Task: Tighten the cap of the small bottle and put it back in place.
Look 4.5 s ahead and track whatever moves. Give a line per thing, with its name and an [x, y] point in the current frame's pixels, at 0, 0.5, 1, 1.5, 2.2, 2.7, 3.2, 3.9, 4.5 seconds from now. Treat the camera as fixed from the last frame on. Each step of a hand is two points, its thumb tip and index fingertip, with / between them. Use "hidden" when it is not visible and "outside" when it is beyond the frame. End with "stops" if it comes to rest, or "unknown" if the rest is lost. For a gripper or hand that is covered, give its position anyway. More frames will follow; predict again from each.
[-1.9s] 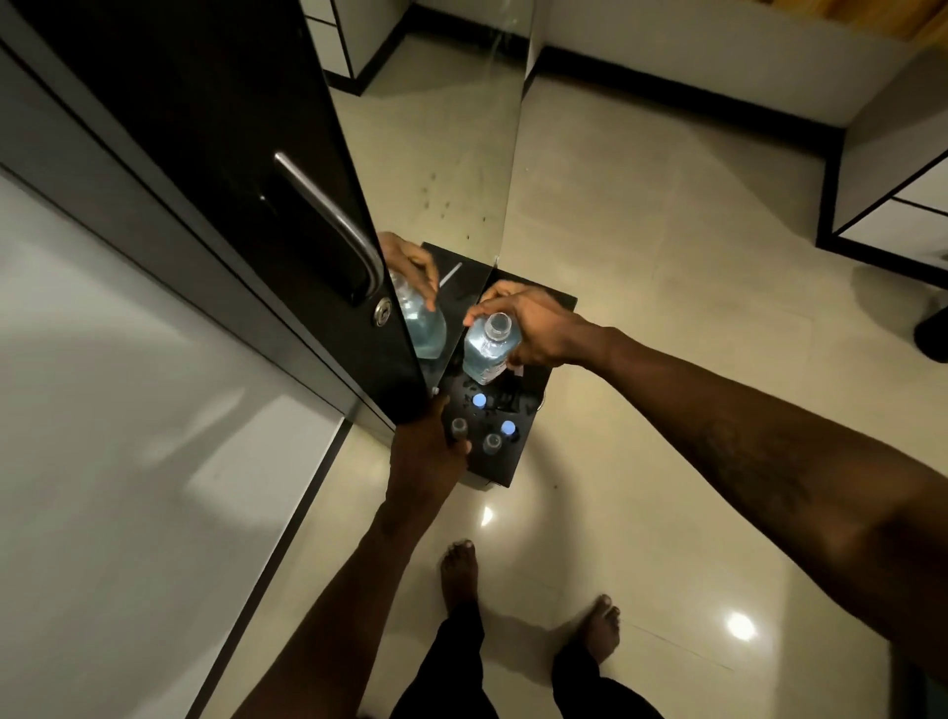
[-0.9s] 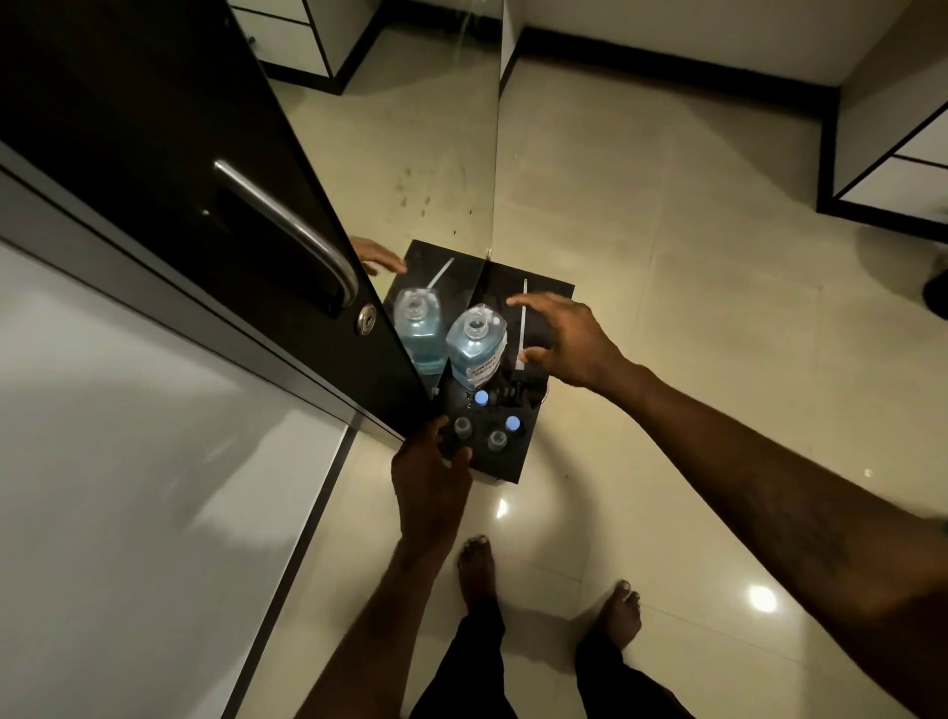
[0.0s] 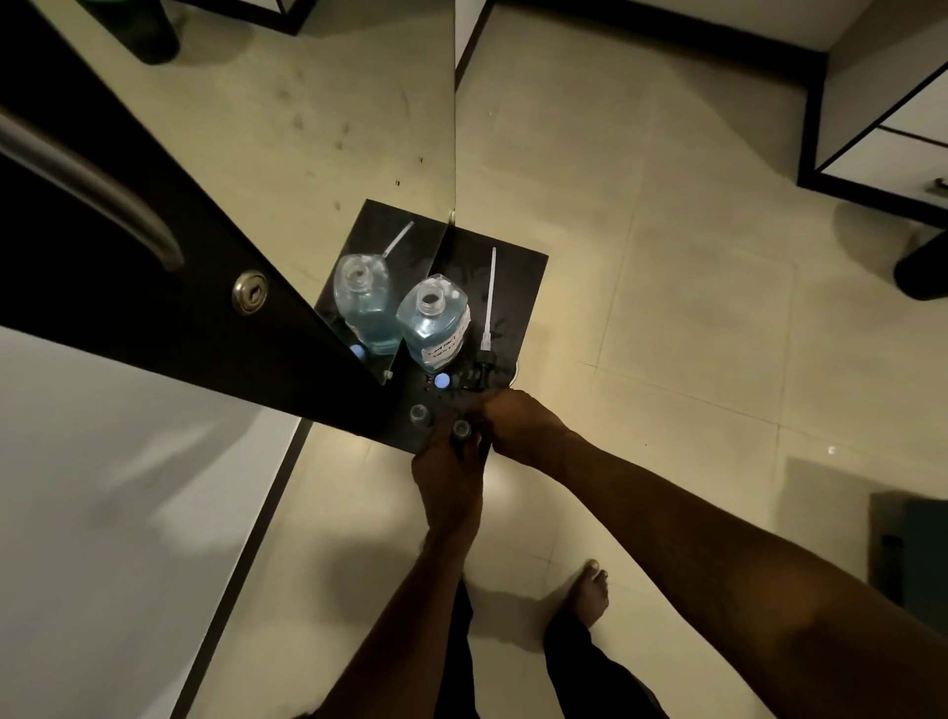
small clear bottle: [462, 431] [501, 416] [567, 393] [560, 388] [553, 377] [493, 427] [458, 417] stops
small blue cap: [492, 409] [526, 403] [622, 380] [612, 371] [598, 359] [506, 416] [462, 411] stops
left hand: [474, 425]/[466, 419] [520, 419]/[506, 419] [591, 410]/[581, 421] [586, 401]/[566, 403] [581, 378]/[570, 383] [451, 458]/[431, 450] [436, 439]/[412, 409] [429, 423]/[416, 408] [431, 419]/[422, 404]
right hand: [482, 425]/[473, 422] [536, 406]/[505, 395] [586, 384]/[659, 404] [566, 355]/[676, 380] [589, 391]/[630, 385] [515, 436]/[503, 420] [466, 421]/[454, 418] [431, 379]/[456, 364] [435, 379]/[453, 368]

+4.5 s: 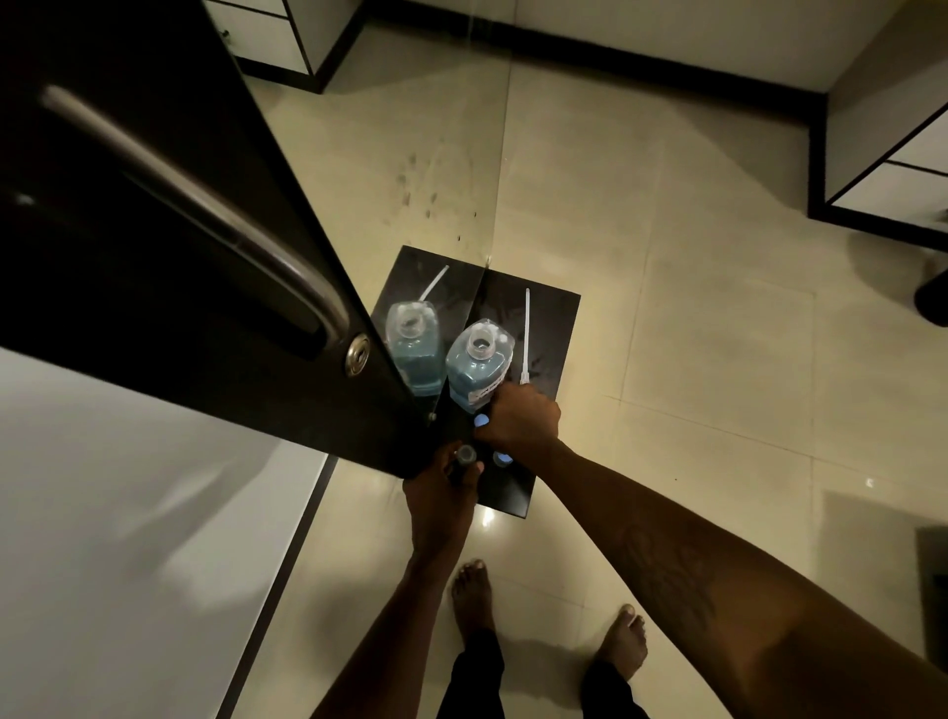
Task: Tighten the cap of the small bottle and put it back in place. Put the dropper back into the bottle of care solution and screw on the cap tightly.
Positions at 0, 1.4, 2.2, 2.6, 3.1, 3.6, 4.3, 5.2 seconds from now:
small clear bottle: [465, 457] [660, 359] [727, 297] [721, 315] [665, 326] [551, 412] [484, 463] hidden
small blue cap: [481, 421] [705, 319] [796, 243] [786, 249] [701, 281] [571, 389] [486, 452] hidden
left hand: [478, 462]/[468, 447] [693, 362]/[663, 349] [763, 314]/[731, 303] [764, 321]/[716, 319] [697, 329]/[658, 343] [581, 400]/[559, 387] [490, 452]/[493, 461] [529, 398]/[463, 324]
right hand: [480, 421]/[496, 410] [748, 313]/[667, 292] [767, 271]/[745, 189] [741, 258]/[746, 239] [707, 294]/[682, 268] [593, 399]/[559, 389] [558, 427]/[539, 418] [533, 413]/[527, 403]

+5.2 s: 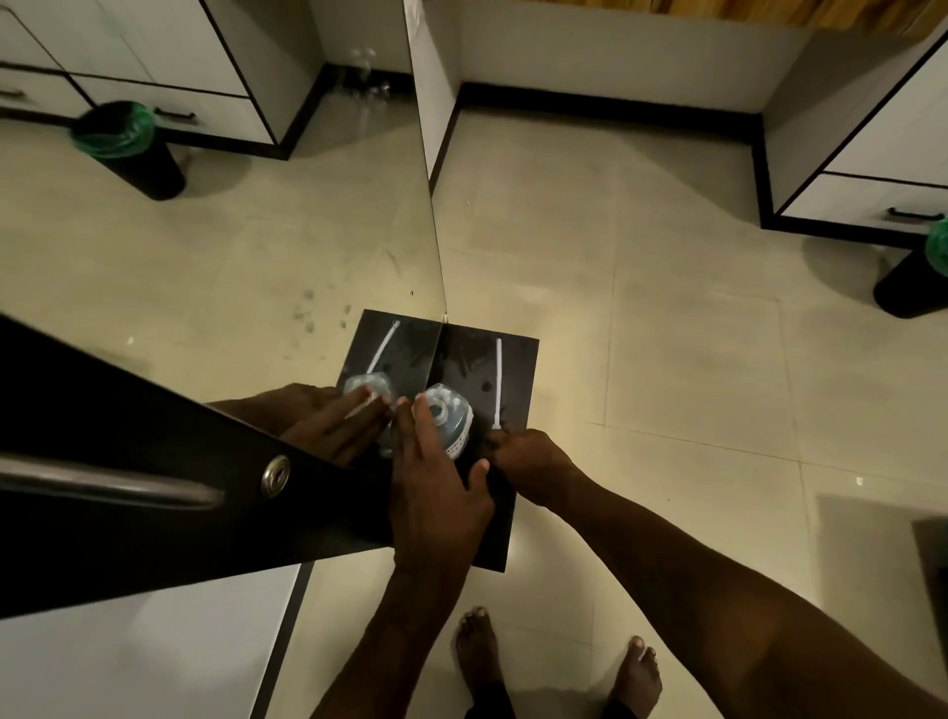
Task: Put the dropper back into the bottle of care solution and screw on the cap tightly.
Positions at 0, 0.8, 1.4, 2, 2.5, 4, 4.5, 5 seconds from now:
large clear bottle of blue solution: [446, 420] [450, 425] [474, 407] [643, 337] [723, 306] [846, 402] [840, 418] [938, 475]
black pump cap with white dropper tube: [496, 434] [501, 431] [548, 383] hidden hidden hidden hidden hidden
left hand: [482, 460]/[409, 397] [469, 452]/[429, 412] [502, 414]/[459, 374] [687, 351]/[634, 219] [777, 335]/[729, 157] outside/[947, 127] [939, 381]/outside outside
right hand: [498, 465]/[492, 455] [506, 467]/[486, 447] [574, 406]/[530, 397] unknown

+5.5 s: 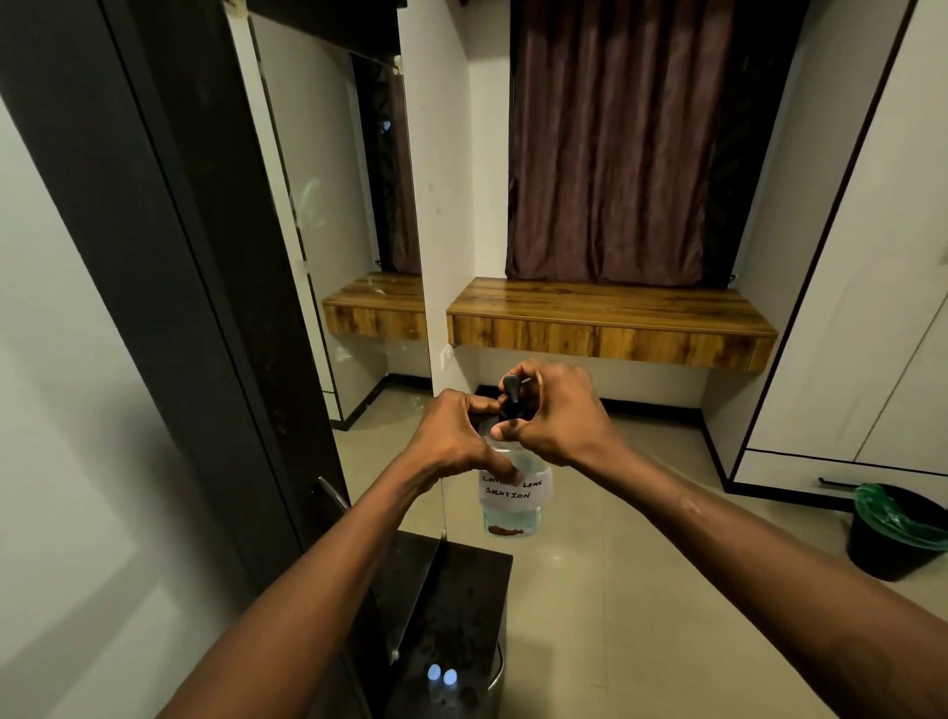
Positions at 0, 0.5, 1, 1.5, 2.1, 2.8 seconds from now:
large clear bottle of blue solution: [512, 483] [491, 504] [467, 531] [454, 582] [449, 623] [447, 628]
black pump cap with white dropper tube: [514, 402] [490, 437] [473, 474] [457, 537] [446, 581] [443, 588]
left hand: [513, 476]/[512, 435] [494, 500]/[492, 458] [473, 543]/[468, 505] [451, 597]/[448, 564] [448, 624]/[455, 598] [438, 619]/[446, 590]
right hand: [492, 431]/[502, 389] [474, 435]/[469, 403] [462, 478]/[464, 460] [437, 537]/[461, 538] [431, 580]/[449, 582] [430, 591]/[448, 586]

